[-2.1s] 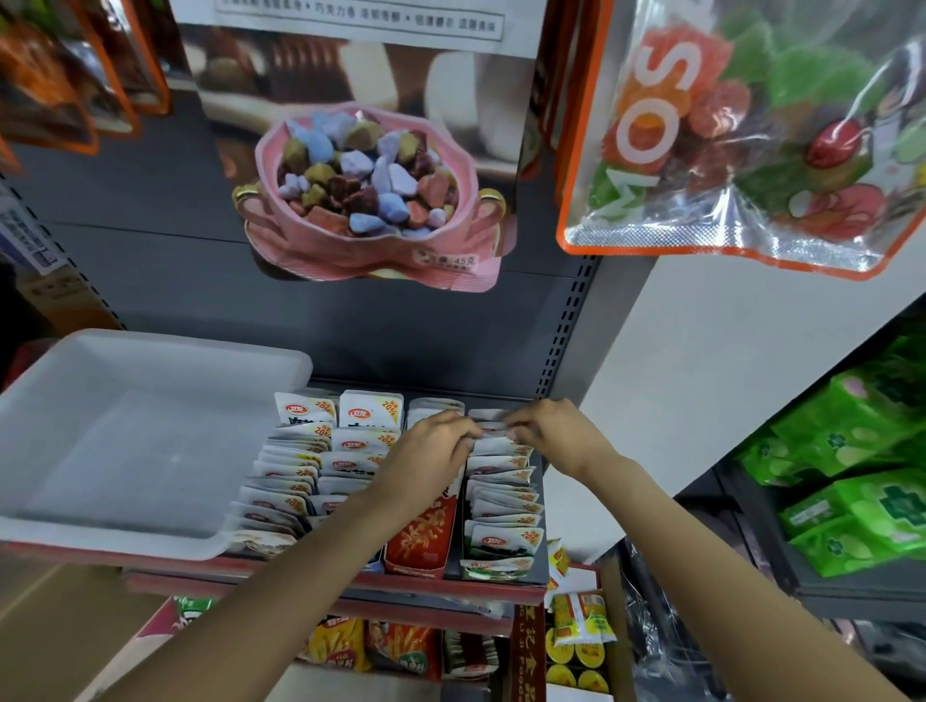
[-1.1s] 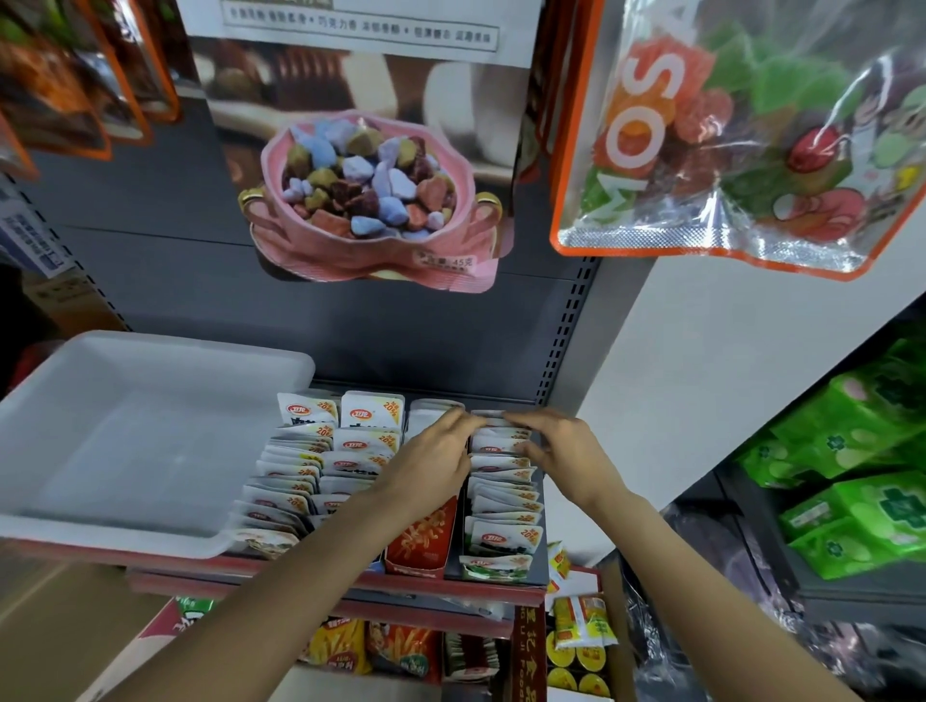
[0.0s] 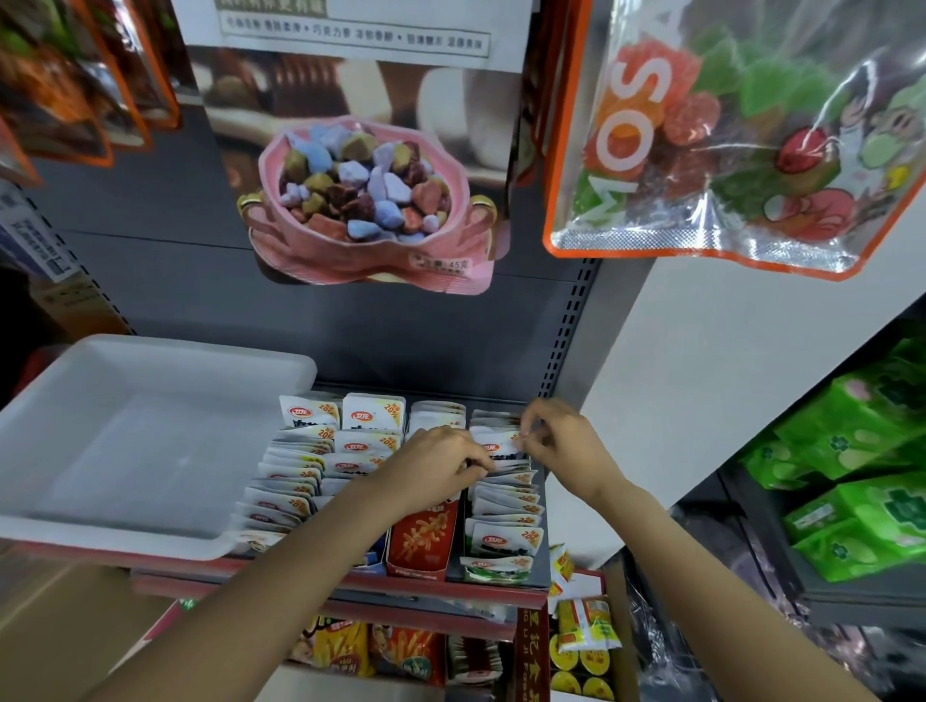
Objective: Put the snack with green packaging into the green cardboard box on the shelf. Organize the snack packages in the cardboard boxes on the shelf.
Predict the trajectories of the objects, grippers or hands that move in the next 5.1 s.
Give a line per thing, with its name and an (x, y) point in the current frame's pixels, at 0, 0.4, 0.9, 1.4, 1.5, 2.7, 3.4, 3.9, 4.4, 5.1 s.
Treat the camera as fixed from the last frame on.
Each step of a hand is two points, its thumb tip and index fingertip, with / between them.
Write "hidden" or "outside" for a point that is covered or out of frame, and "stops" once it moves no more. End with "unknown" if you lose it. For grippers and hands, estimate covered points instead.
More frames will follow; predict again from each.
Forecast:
left hand: (486, 463)/(499, 461) (485, 441)/(492, 433) (481, 453)/(489, 464) (443, 455)/(481, 400) (456, 457)/(484, 402) (479, 482)/(492, 456) (486, 512)/(483, 489) (496, 551)/(497, 497) (485, 550)/(456, 475) (493, 555)/(501, 449)
right hand: (518, 442)/(522, 435) (514, 469)/(513, 437) (527, 445)/(517, 438) (515, 449)/(514, 404) (515, 452)/(515, 406) (526, 469)/(524, 480) (526, 495)/(519, 487) (568, 526)/(559, 527) (526, 572)/(545, 507) (516, 577)/(534, 461)

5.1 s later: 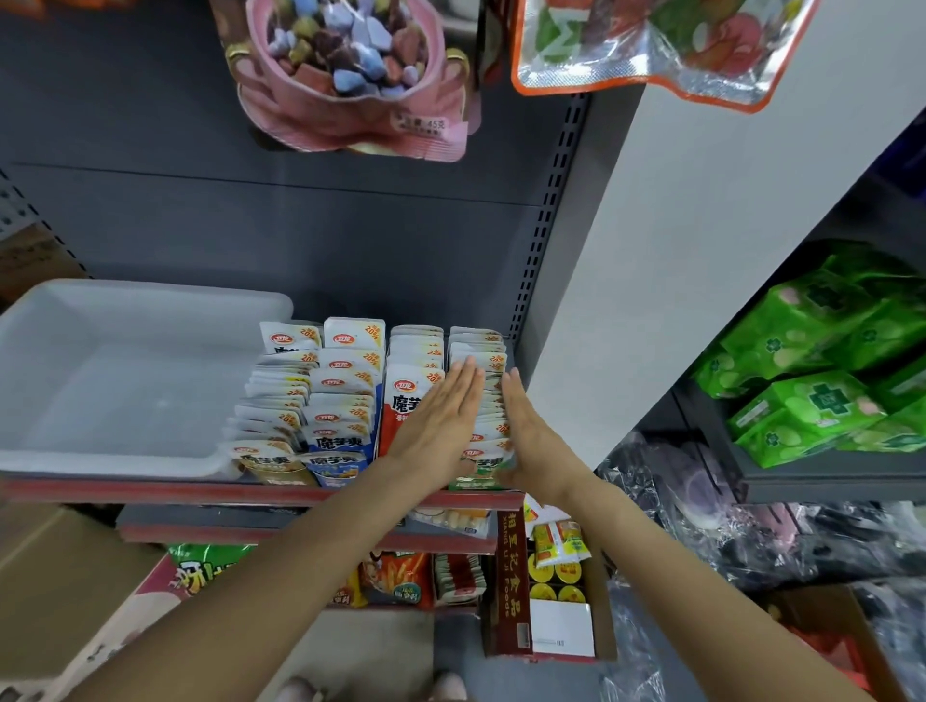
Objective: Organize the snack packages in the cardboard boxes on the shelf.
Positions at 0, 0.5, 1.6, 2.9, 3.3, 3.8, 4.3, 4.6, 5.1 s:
left hand: (474, 455)/(478, 357) (468, 449)/(456, 341) (453, 370)/(458, 321) (469, 443)/(465, 437) (472, 426)/(472, 418) (464, 451)/(475, 408) (496, 386)/(478, 341) (490, 350)/(474, 310) (460, 356)/(455, 318)
right hand: (496, 470)/(509, 367) (497, 464)/(512, 367) (479, 389)/(499, 337) (489, 430)/(507, 389) (490, 443)/(510, 422) (495, 467)/(487, 399) (483, 447)/(509, 371) (472, 456)/(513, 355) (457, 443)/(495, 343)

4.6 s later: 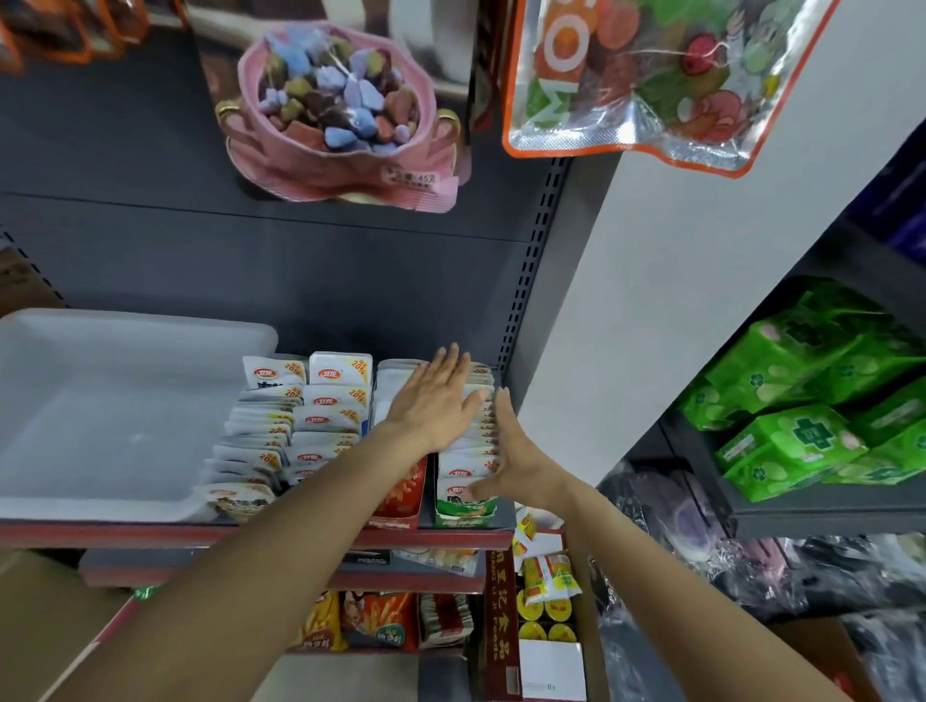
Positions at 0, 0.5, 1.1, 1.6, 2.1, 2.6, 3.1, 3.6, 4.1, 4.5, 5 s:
red and white snack packets: (394, 398) (394, 398) (371, 430) (367, 430) (368, 433) (364, 443) (367, 436) (369, 443) (375, 446) (373, 446) (378, 416)
left hand: (480, 386)/(463, 345) (449, 393)/(444, 354) (396, 424)/(401, 393) (366, 445)/(386, 410) (382, 469)/(386, 433) (401, 462)/(396, 415) (402, 458)/(403, 406) (398, 461)/(404, 403) (380, 500)/(383, 427) (383, 461)/(392, 398) (356, 454)/(378, 397)
right hand: (461, 496)/(502, 391) (445, 484)/(485, 379) (425, 411)/(414, 398) (432, 411)/(410, 398) (431, 387)/(410, 368) (407, 421)/(405, 408) (421, 400)/(402, 389) (408, 412)/(406, 412) (408, 422)/(396, 420) (409, 425)/(407, 414) (416, 393)/(412, 394)

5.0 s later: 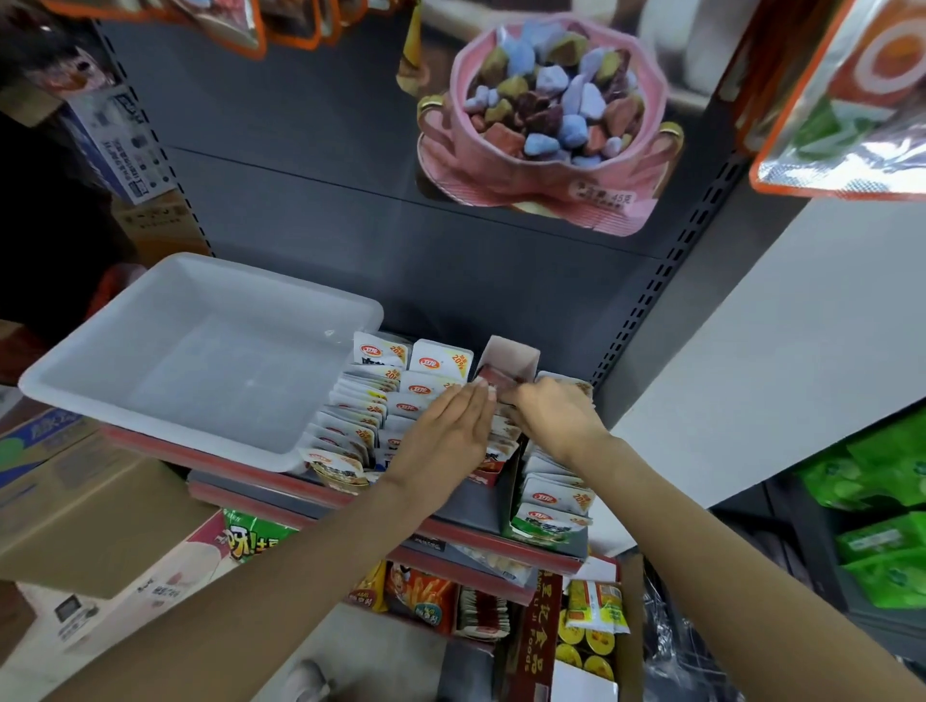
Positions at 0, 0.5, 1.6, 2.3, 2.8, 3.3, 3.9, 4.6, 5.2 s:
red and white snack packets: (496, 434) (498, 428) (485, 466) (485, 459) stops
left hand: (442, 448)/(474, 396) (458, 414)/(489, 366) (449, 476)/(471, 423) (447, 464)/(473, 413) (457, 414)/(468, 423) (464, 377)/(480, 382) (485, 414)/(502, 378) (471, 392)/(487, 397) (471, 401)/(496, 372)
right hand: (512, 400)/(506, 399) (509, 358)/(505, 345) (499, 421)/(497, 414) (513, 376)/(510, 375) (510, 384)/(508, 385) (512, 385)/(511, 386) (512, 389)/(504, 378) (510, 380)/(507, 378) (518, 406)/(500, 369)

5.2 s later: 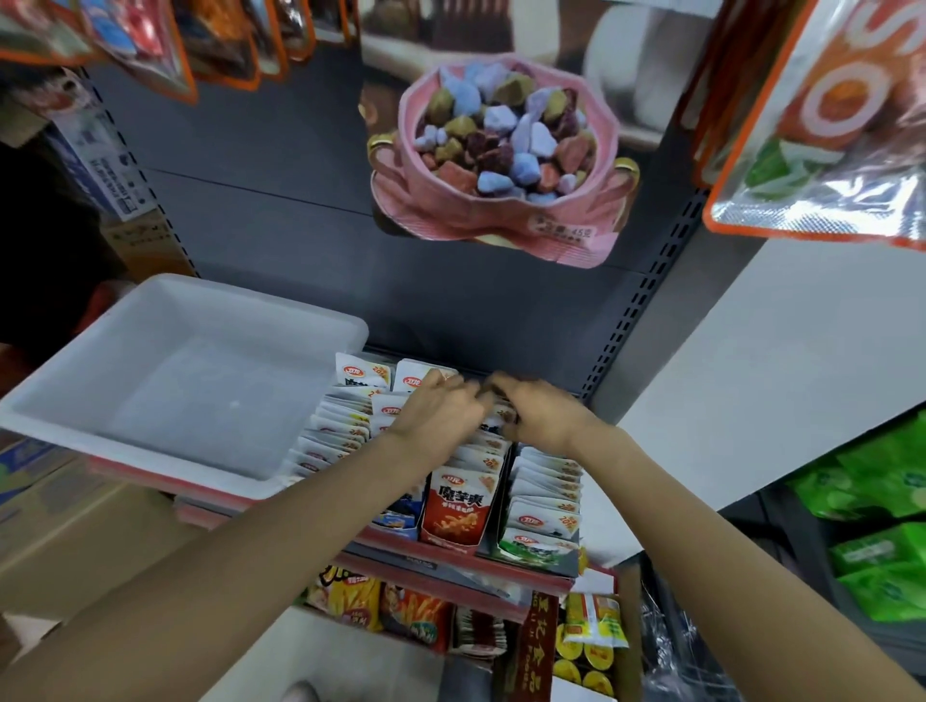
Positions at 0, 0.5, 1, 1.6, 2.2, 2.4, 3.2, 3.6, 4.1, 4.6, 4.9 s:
red and white snack packets: (470, 475) (466, 475) (469, 474) (473, 471) (472, 463) (475, 459) (480, 457) (479, 463) (481, 470) stops
left hand: (455, 421)/(480, 391) (459, 439)/(473, 422) (478, 464)/(476, 436) (423, 502)/(447, 486) (447, 483)/(451, 464) (450, 466)/(453, 471) (461, 448)/(481, 379) (471, 463)/(487, 368) (487, 430)/(497, 370) (510, 422)/(505, 368) (498, 419)/(488, 361)
right hand: (503, 425)/(485, 387) (482, 445)/(490, 433) (486, 450)/(481, 449) (477, 463)/(487, 457) (509, 398)/(500, 389) (512, 394)/(504, 397) (515, 402)/(495, 379) (521, 404)/(514, 360) (537, 425)/(563, 385) (521, 432)/(550, 387) (522, 433)/(554, 390)

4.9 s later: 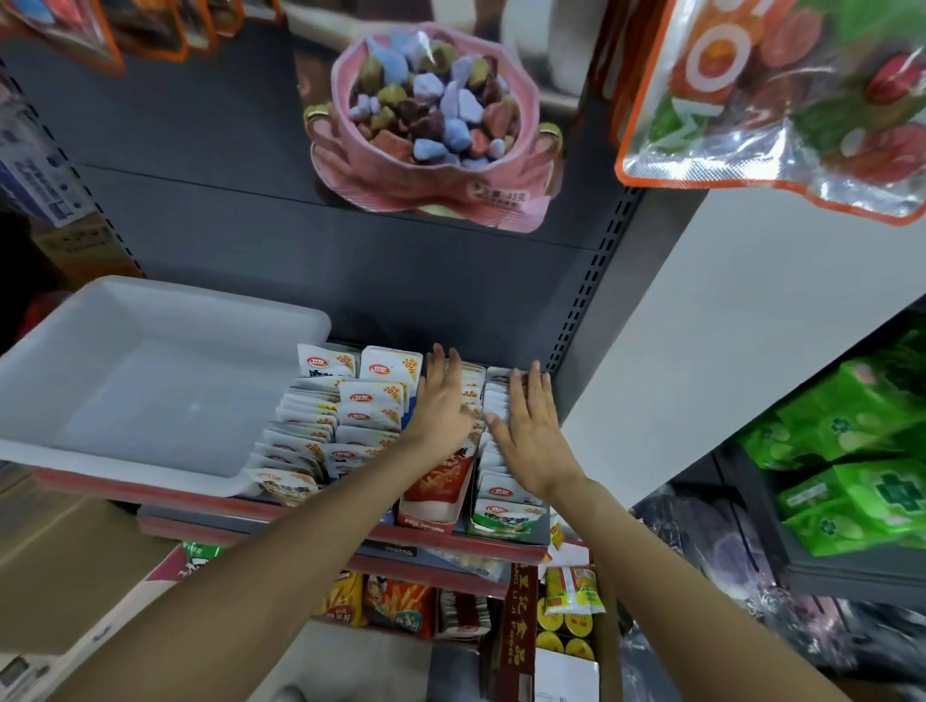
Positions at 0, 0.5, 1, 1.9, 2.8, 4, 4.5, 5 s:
red and white snack packets: (451, 449) (441, 442) (442, 444) (438, 441) (443, 439) (435, 449) stops
left hand: (464, 399)/(451, 343) (425, 398)/(431, 391) (429, 412)/(437, 409) (398, 546)/(404, 525) (358, 531)/(422, 505) (424, 435)/(426, 400) (418, 426)/(429, 405) (350, 409)/(365, 380)
right hand: (488, 409)/(517, 367) (452, 420)/(467, 347) (452, 428)/(464, 350) (434, 534)/(418, 487) (439, 535)/(426, 510) (461, 431)/(460, 415) (464, 472)/(455, 447) (428, 411)/(437, 368)

